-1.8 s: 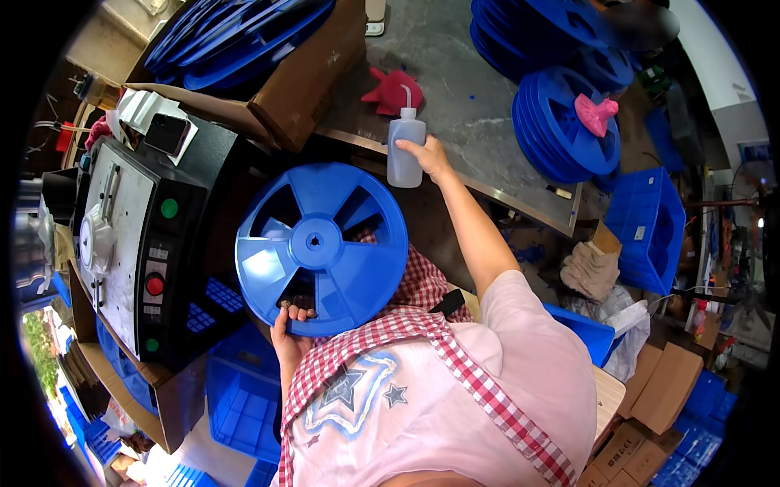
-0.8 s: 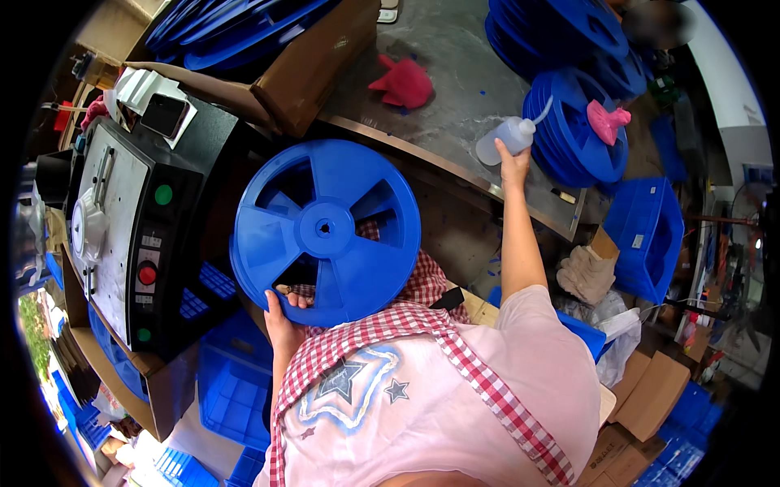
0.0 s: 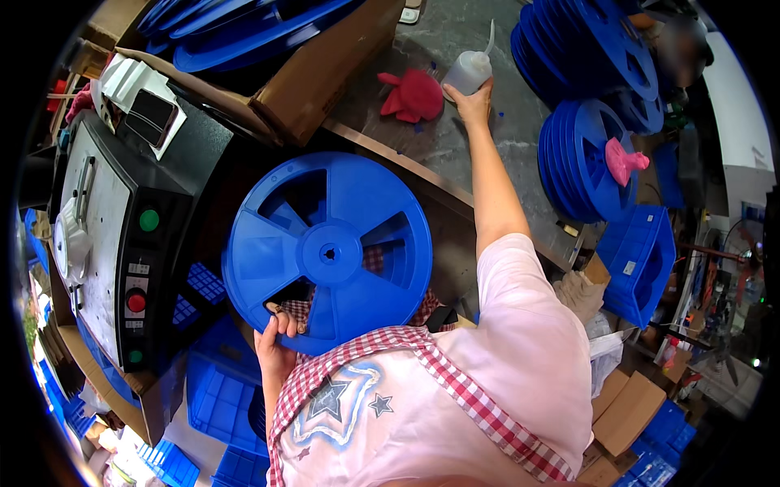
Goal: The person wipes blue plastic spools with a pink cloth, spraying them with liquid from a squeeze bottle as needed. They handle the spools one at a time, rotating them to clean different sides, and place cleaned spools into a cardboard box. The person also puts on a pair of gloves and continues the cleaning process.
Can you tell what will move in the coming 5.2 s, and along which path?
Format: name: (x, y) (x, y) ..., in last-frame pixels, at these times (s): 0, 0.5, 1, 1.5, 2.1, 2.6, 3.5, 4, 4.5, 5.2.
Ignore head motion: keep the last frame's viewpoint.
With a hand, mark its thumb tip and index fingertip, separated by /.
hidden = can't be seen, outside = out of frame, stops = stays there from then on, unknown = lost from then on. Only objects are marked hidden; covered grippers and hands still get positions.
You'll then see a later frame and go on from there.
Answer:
translucent squeeze bottle: (467, 74) (524, 161) (542, 192) stops
pink cloth: (413, 96) (413, 96) (413, 96) (408, 101) (289, 280) (366, 152) (443, 197) (277, 365) (348, 158) (403, 251)
stack of blue plastic spools: (329, 253) (337, 244) (339, 245) (344, 246) (366, 297) (364, 288) (353, 258) (401, 335) (366, 277) (351, 262)
left hand: (273, 316)/(276, 307) (280, 304)/(283, 297) (268, 300)/(286, 295) (279, 292)/(291, 291) (304, 305)/(305, 312) (304, 314)/(311, 319) (265, 288)/(286, 294) (286, 282)/(293, 277) (294, 293)/(298, 297) (284, 282)/(287, 287)
right hand: (446, 86)/(488, 73) (509, 165)/(531, 160) (431, 82)/(436, 59) (414, 132)/(425, 114) (298, 289)/(283, 250) (338, 162)/(353, 145) (438, 196)/(454, 186) (304, 351)/(282, 301) (335, 162)/(354, 145) (407, 253)/(416, 238)

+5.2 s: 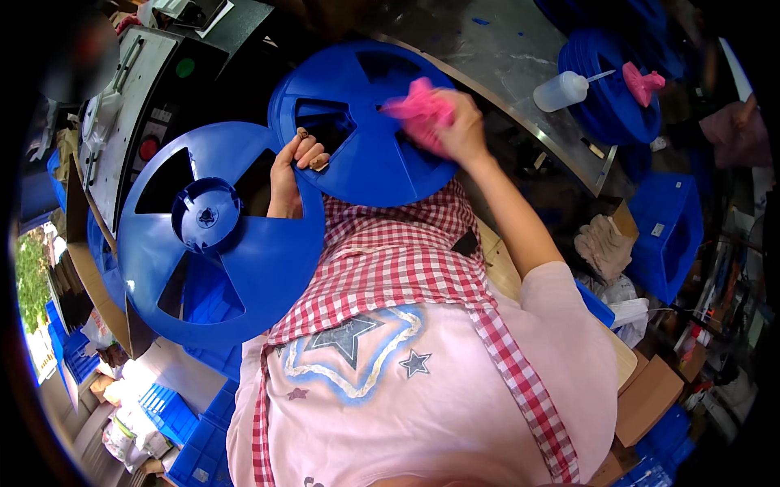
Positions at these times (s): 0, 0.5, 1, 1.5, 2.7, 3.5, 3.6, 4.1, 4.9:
pink cloth: (422, 114) (387, 176) (426, 64) (325, 85) (510, 153) (585, 205) (592, 212) (605, 248) (609, 249)
stack of blue plastic spools: (369, 117) (379, 102) (370, 125) (383, 140) (394, 128) (448, 136) (453, 138) (475, 146) (490, 147)
left hand: (299, 133)/(301, 134) (301, 135)/(312, 137) (309, 150)/(315, 150) (312, 160)/(321, 150) (307, 167)/(317, 146) (322, 173)/(336, 148) (326, 171)/(340, 146) (346, 158)/(361, 140) (364, 155)/(378, 138)
right hand: (426, 119)/(436, 105) (395, 178)/(400, 157) (373, 58)/(382, 21) (327, 85)/(331, 66) (520, 144)/(504, 124) (599, 212)/(582, 163) (605, 222)/(585, 171) (618, 259)/(606, 202) (620, 260)/(612, 206)

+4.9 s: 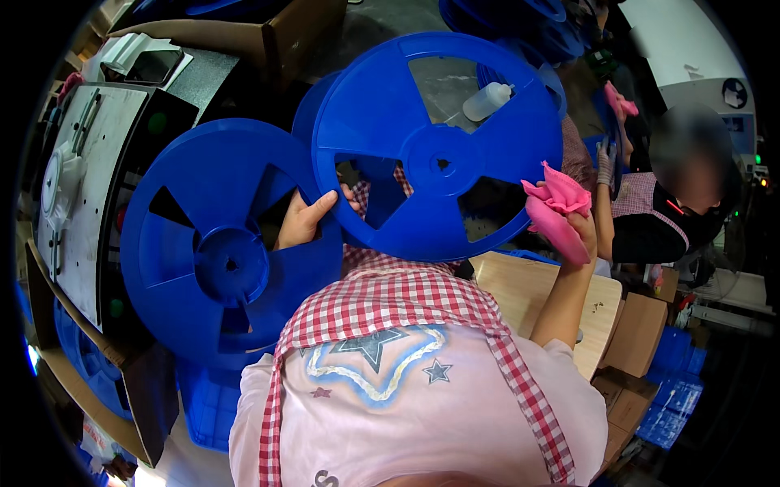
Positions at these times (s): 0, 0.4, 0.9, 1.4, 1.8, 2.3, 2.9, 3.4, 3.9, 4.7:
pink cloth: (557, 211) (570, 219) (581, 226) (569, 223) (570, 222) (450, 229) (345, 118) (363, 101) (358, 115) (409, 149)
stack of blue plastic spools: (441, 161) (457, 164) (473, 168) (466, 171) (456, 164) (254, 213) (362, 166) (374, 169) (368, 180) (357, 172)
left hand: (334, 193)/(340, 177) (344, 190)/(349, 174) (358, 187)/(363, 173) (351, 189)/(360, 181) (347, 185)/(347, 170) (326, 167)/(332, 155) (316, 215)/(309, 211) (312, 221)/(309, 196) (315, 233)/(312, 207) (301, 217)/(299, 196)
right hand: (568, 214)/(548, 178) (579, 222)/(564, 185) (588, 225)/(572, 198) (580, 220)/(558, 193) (580, 224)/(566, 188) (461, 207)/(413, 123) (339, 116)/(333, 111) (352, 105)/(350, 90) (348, 117)/(359, 106) (397, 152)/(408, 141)

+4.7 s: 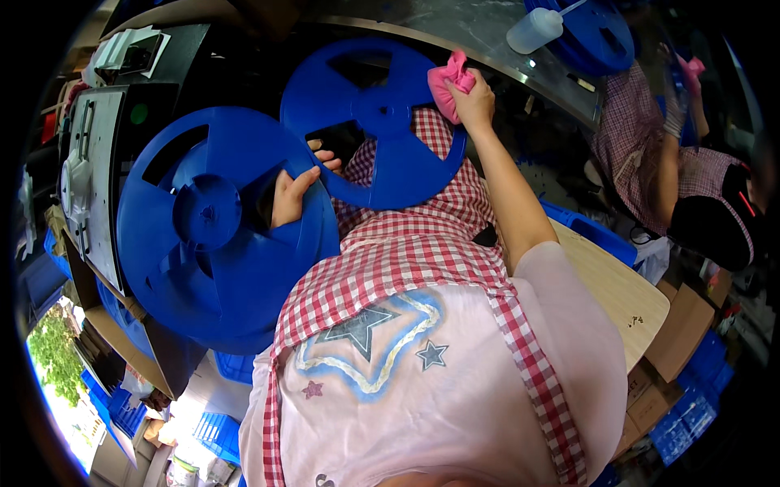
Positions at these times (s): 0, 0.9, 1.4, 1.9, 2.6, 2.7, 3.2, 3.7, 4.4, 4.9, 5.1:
pink cloth: (450, 85) (343, 62) (500, 82) (189, 289) (404, 91) (386, 89) (324, 94) (304, 94) outside stops
stack of blue plastic spools: (381, 113) (385, 120) (382, 104) (198, 245) (191, 253) (183, 282) (185, 319) (122, 330) (127, 328) hidden hidden
left hand: (315, 168)/(316, 144) (322, 177)/(326, 156) (314, 173)/(317, 150) (308, 131)/(306, 113) (232, 175)/(241, 166) (201, 211)/(208, 198) (157, 269)/(158, 253) (147, 370)/(155, 368) (128, 368)/(123, 370) (276, 179)/(280, 166) (293, 155)/(297, 141)
right hand: (435, 89)/(449, 76) (343, 65)/(358, 44) (492, 62)/(487, 48) (256, 215)/(199, 136) (425, 61)/(402, 52) (407, 59)/(386, 51) (340, 63)/(329, 49) (324, 61)/(319, 46) outside outside outside

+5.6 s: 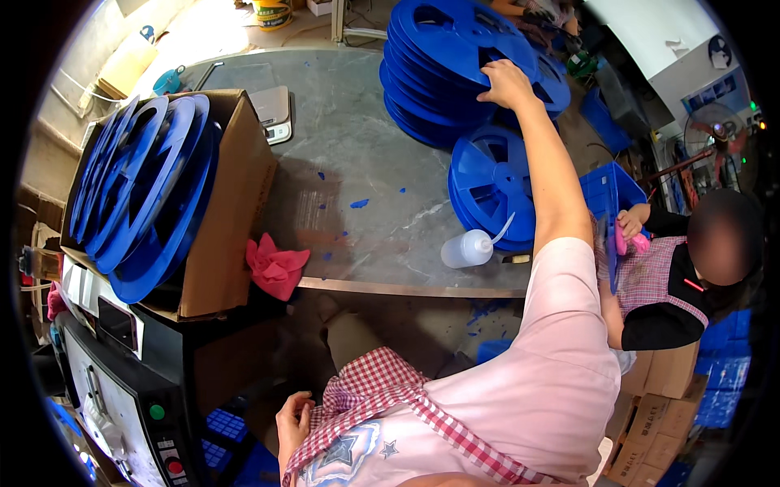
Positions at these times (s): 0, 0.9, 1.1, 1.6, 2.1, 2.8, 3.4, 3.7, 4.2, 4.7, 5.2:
pink cloth: (277, 267) (277, 267) (277, 267) (277, 267) (277, 267) (277, 267) (298, 243) (268, 456) (284, 452) (328, 392) (360, 432)
stack of blue plastic spools: (467, 39) (465, 34) (462, 19) (457, 67) (307, 387) (288, 399) (304, 417) (328, 399) (338, 410) (323, 402) (313, 375)
left hand: (307, 406)/(307, 396) (308, 407)/(308, 397) (310, 408)/(310, 399) (359, 385)/(355, 361) (326, 437)/(329, 418) (274, 449)/(279, 441) (305, 468)/(292, 451) (305, 455)/(294, 443) (300, 454)/(297, 446) (280, 446)/(286, 441) (269, 432)/(276, 426)
right hand: (481, 96)/(482, 64) (465, 92)/(469, 67) (464, 69)/(474, 59) (462, 153)/(494, 145) (336, 449)/(323, 429) (292, 272)/(293, 240) (328, 236)/(317, 214) (293, 450)/(256, 447) (290, 429)/(272, 432) (343, 384)/(337, 381) (370, 426)/(363, 426)

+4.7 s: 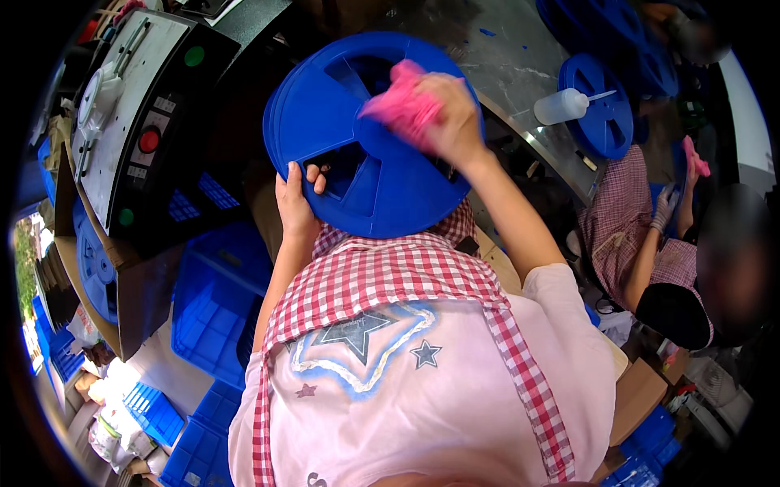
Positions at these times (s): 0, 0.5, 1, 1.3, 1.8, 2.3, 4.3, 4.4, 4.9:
pink cloth: (405, 105) (401, 176) (531, 52) (370, 32) (392, 41) (397, 122) (365, 71) (346, 96) (395, 142)
stack of blue plastic spools: (378, 131) (384, 108) (377, 102) (388, 107) (400, 123) (384, 125) (399, 128) (395, 127) (388, 121)
left hand: (291, 159)/(301, 160) (290, 144)/(302, 143) (316, 146)/(314, 148) (304, 150)/(318, 139) (315, 134)/(325, 147) (310, 133)/(319, 146) (328, 156)/(339, 156) (326, 155)/(337, 155) (319, 160)/(328, 158)
right hand: (418, 116)/(421, 101) (412, 181)/(410, 168) (528, 44)/(515, 34) (348, 44)/(360, 19) (389, 48)/(397, 31) (419, 118)/(423, 101) (379, 77)/(382, 57) (362, 98)/(360, 76) (404, 145)/(403, 128)

